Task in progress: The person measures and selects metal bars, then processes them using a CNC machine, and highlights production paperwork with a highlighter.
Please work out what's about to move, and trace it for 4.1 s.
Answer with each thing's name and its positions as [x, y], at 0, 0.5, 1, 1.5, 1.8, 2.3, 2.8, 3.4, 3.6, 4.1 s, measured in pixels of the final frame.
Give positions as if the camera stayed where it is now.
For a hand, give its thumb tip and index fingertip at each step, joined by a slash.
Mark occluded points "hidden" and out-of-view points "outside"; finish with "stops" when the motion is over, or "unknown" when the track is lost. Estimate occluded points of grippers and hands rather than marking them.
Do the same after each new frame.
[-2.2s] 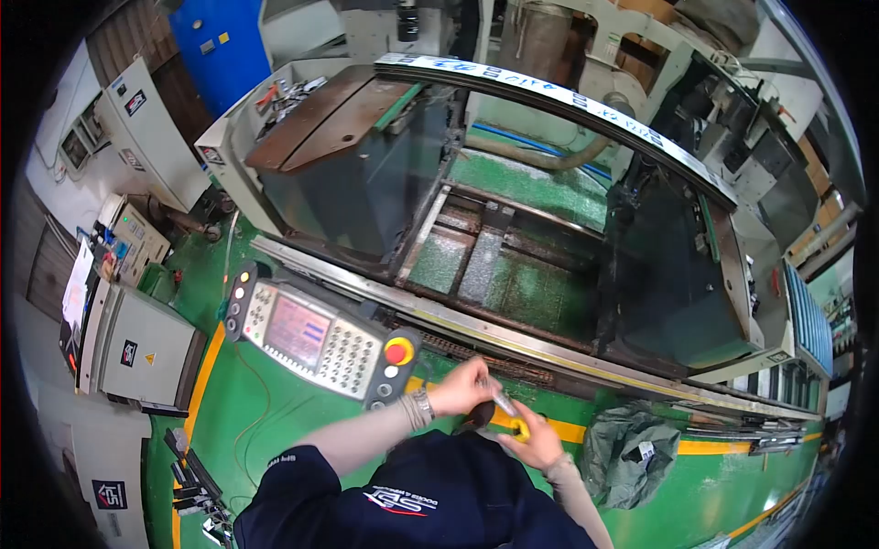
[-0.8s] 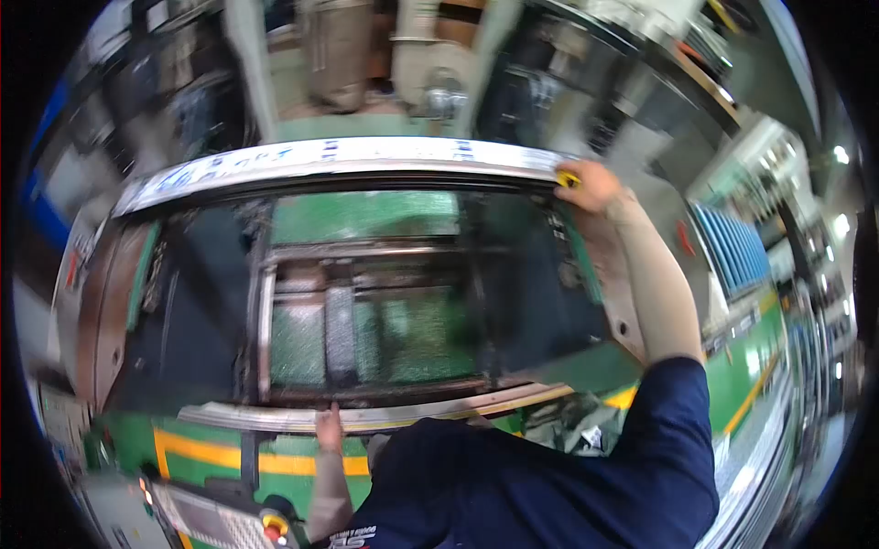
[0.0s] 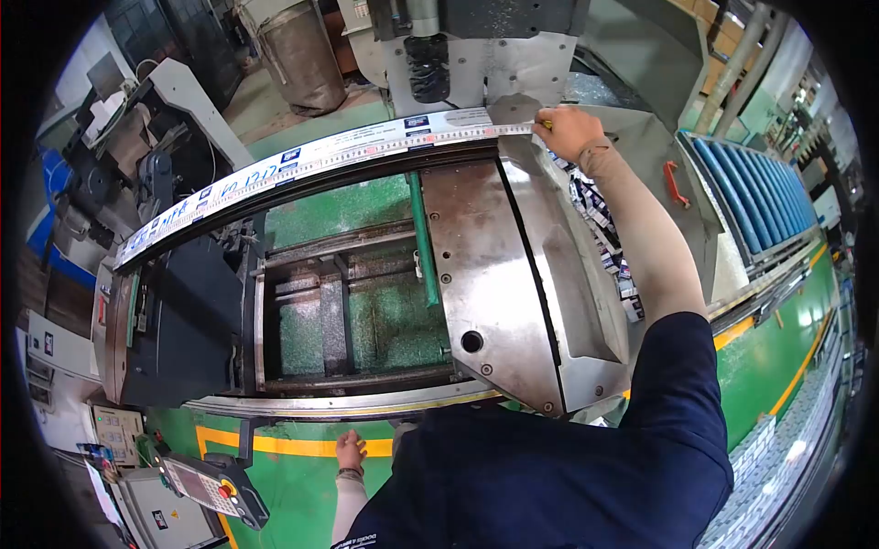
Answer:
yellow tape measure: [547, 125] [543, 126] [447, 289] [305, 389] [250, 449] [200, 488] [238, 481] [249, 485] stops
metal bar with white film and blue writing: [282, 169] [282, 169] [282, 169] [282, 169] [282, 169] [282, 169] [282, 169] [282, 169] [282, 169] [240, 172]
left hand: [352, 431]/[352, 433] [380, 461]/[380, 464] [254, 328]/[273, 309] [199, 460]/[211, 442] [251, 461]/[265, 436] [217, 504]/[218, 495] [210, 495]/[219, 496] [335, 510]/[341, 512] [351, 517]/[358, 522] [334, 538]/[340, 538]
right hand: [540, 128]/[543, 124] [541, 127]/[545, 125] [438, 300]/[435, 273] [353, 370]/[337, 331] [260, 458]/[240, 431] [187, 474]/[194, 481] [237, 468]/[239, 469] [274, 340]/[275, 352] [272, 233]/[293, 226] [219, 202]/[216, 202]

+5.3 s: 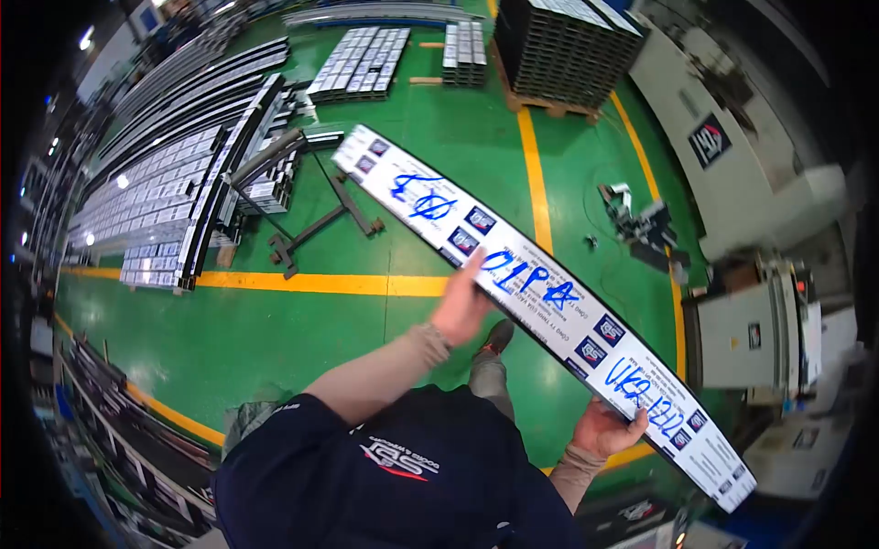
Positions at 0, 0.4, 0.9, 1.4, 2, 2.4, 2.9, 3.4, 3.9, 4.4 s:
metal bar with white film and blue writing: [543, 299] [521, 218] [501, 92] [453, 37] [394, 15] [388, 22] [389, 54] [385, 60] [382, 66] [383, 68]
left hand: [481, 252]/[496, 252] [256, 184]/[242, 198] [319, 163]/[332, 169] [344, 107]/[349, 117] [324, 73]/[322, 92] [348, 51]/[345, 57] [372, 75]/[370, 81] [369, 81]/[367, 86] [364, 87]/[363, 93] [364, 89]/[362, 94]
right hand: [646, 411]/[648, 383] [655, 236]/[635, 220] [586, 43]/[572, 40] outside outside [393, 13]/[390, 20] [395, 47]/[396, 55] [390, 54]/[393, 59] [385, 62]/[390, 65] [387, 67]/[391, 70]

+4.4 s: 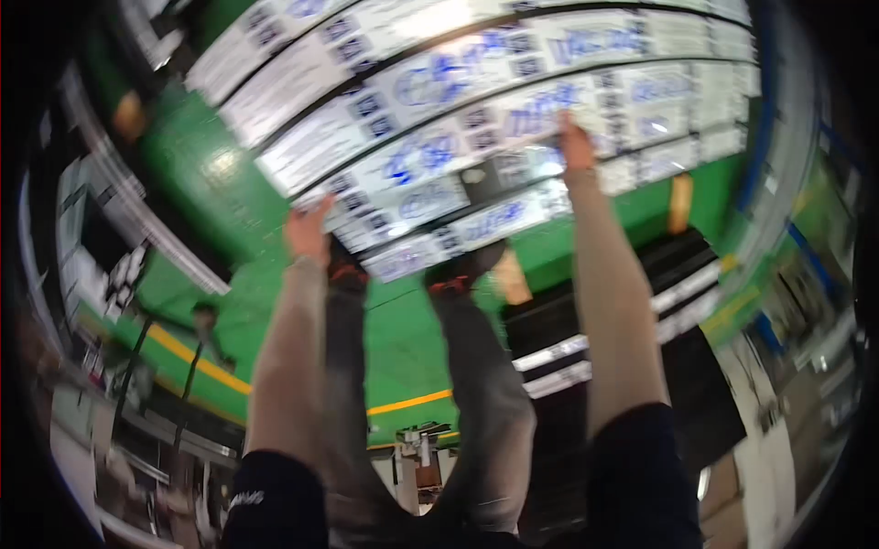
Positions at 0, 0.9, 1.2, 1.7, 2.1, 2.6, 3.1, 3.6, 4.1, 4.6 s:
metal bar with white film and blue writing: [536, 117] [551, 109] [597, 109] [597, 109] [597, 109] hidden hidden hidden hidden hidden
left hand: [329, 198]/[316, 196] [330, 196]/[316, 193] [312, 290]/[300, 273] [279, 492]/[281, 469] [257, 507]/[255, 496] [412, 520]/[410, 511] [411, 507]/[410, 503] [418, 499]/[420, 497] [378, 497]/[381, 493] [387, 520]/[388, 518]
right hand: [558, 114]/[557, 121] [564, 117]/[563, 127] [485, 287]/[499, 271] [467, 519]/[469, 497] [374, 544]/[358, 521] [325, 526]/[316, 508] [344, 510]/[338, 500] [332, 490]/[327, 482] [323, 504]/[320, 499] [340, 502]/[338, 498]

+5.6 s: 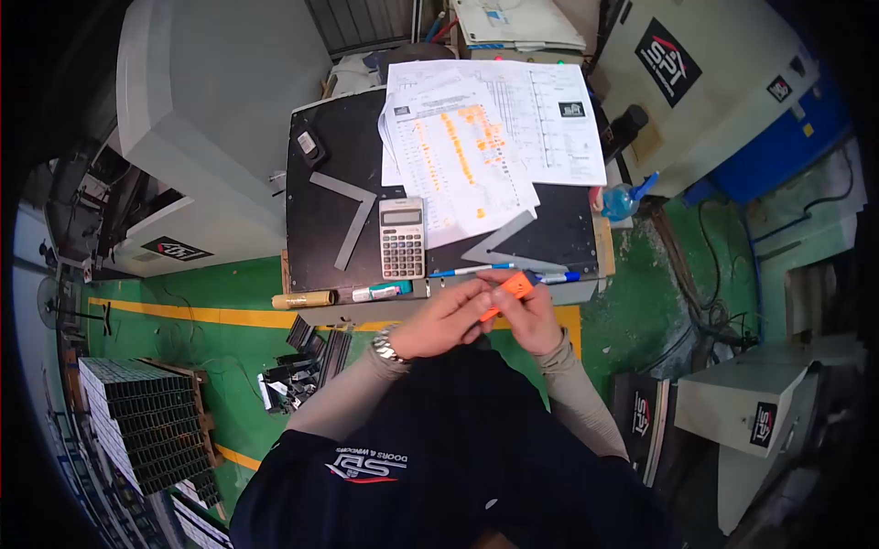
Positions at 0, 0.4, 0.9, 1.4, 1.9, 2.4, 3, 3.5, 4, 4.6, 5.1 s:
orange highlighter: [508, 292] [539, 225] [574, 158] [514, 151] stops
black highlighter cap: [481, 316] [489, 239] [431, 178] [429, 170] [428, 169] [429, 171] [430, 171] [430, 172] [430, 172] [442, 187] [427, 173]
left hand: [483, 295]/[484, 310] [494, 240]/[493, 257] [433, 182]/[427, 173] [430, 176]/[424, 166] [429, 173]/[424, 167] [431, 175]/[424, 170] [432, 175]/[424, 170] [431, 176]/[424, 171] [432, 177]/[423, 174] [442, 192]/[436, 186] [428, 178]/[421, 172]
right hand: [499, 291]/[488, 276] [530, 199]/[521, 215] [587, 152]/[576, 152] [510, 143]/[509, 143] stops

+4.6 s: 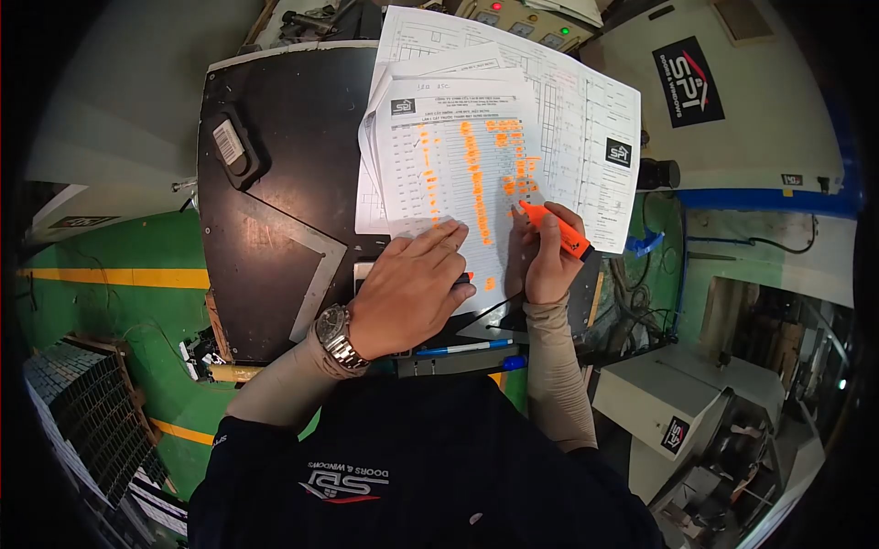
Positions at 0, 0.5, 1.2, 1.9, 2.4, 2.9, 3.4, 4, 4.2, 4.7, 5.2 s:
orange highlighter: [558, 231] [559, 230] [569, 195] [558, 183] [552, 181] [543, 178] [541, 180] [584, 210] [545, 283] [546, 378] [530, 364]
black highlighter cap: [464, 279] [445, 253] [441, 249] [440, 250] [440, 248] [439, 247] [438, 248] [444, 251] [466, 281] [512, 364] [509, 361]
left hand: [466, 290]/[454, 272] [448, 265]/[435, 245] [444, 260]/[433, 242] [443, 260]/[433, 240] [443, 260]/[432, 241] [441, 259]/[430, 241] [442, 258]/[429, 244] [448, 261]/[434, 242] [480, 297]/[470, 289] [528, 387]/[522, 369] [543, 393]/[550, 376]
right hand: [547, 218]/[547, 206] [551, 216]/[546, 207] [559, 173]/[551, 175] [541, 164]/[537, 164] [540, 160]/[534, 162] [528, 158]/[528, 163] [523, 159]/[525, 165] [576, 191]/[570, 197] [528, 268]/[523, 273] [600, 357]/[565, 326] [566, 443]/[565, 433]

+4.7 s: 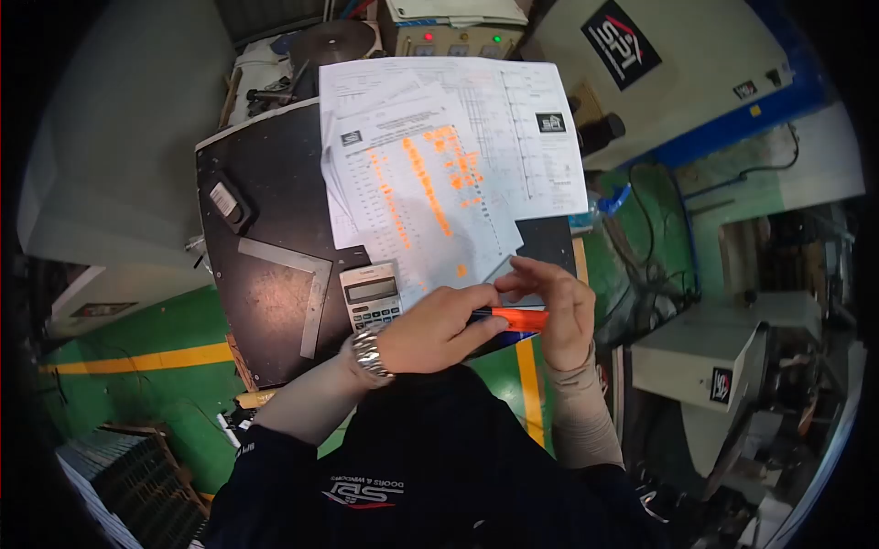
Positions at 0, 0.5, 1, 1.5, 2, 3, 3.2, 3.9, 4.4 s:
orange highlighter: [514, 320] [491, 308] hidden hidden hidden hidden hidden hidden hidden
black highlighter cap: [481, 317] [465, 305] hidden hidden hidden hidden hidden hidden hidden
left hand: [500, 334]/[494, 321] [520, 339]/[522, 321] outside outside outside outside outside outside outside
right hand: [550, 281]/[516, 268] [583, 403]/[580, 395] outside outside outside outside outside outside outside

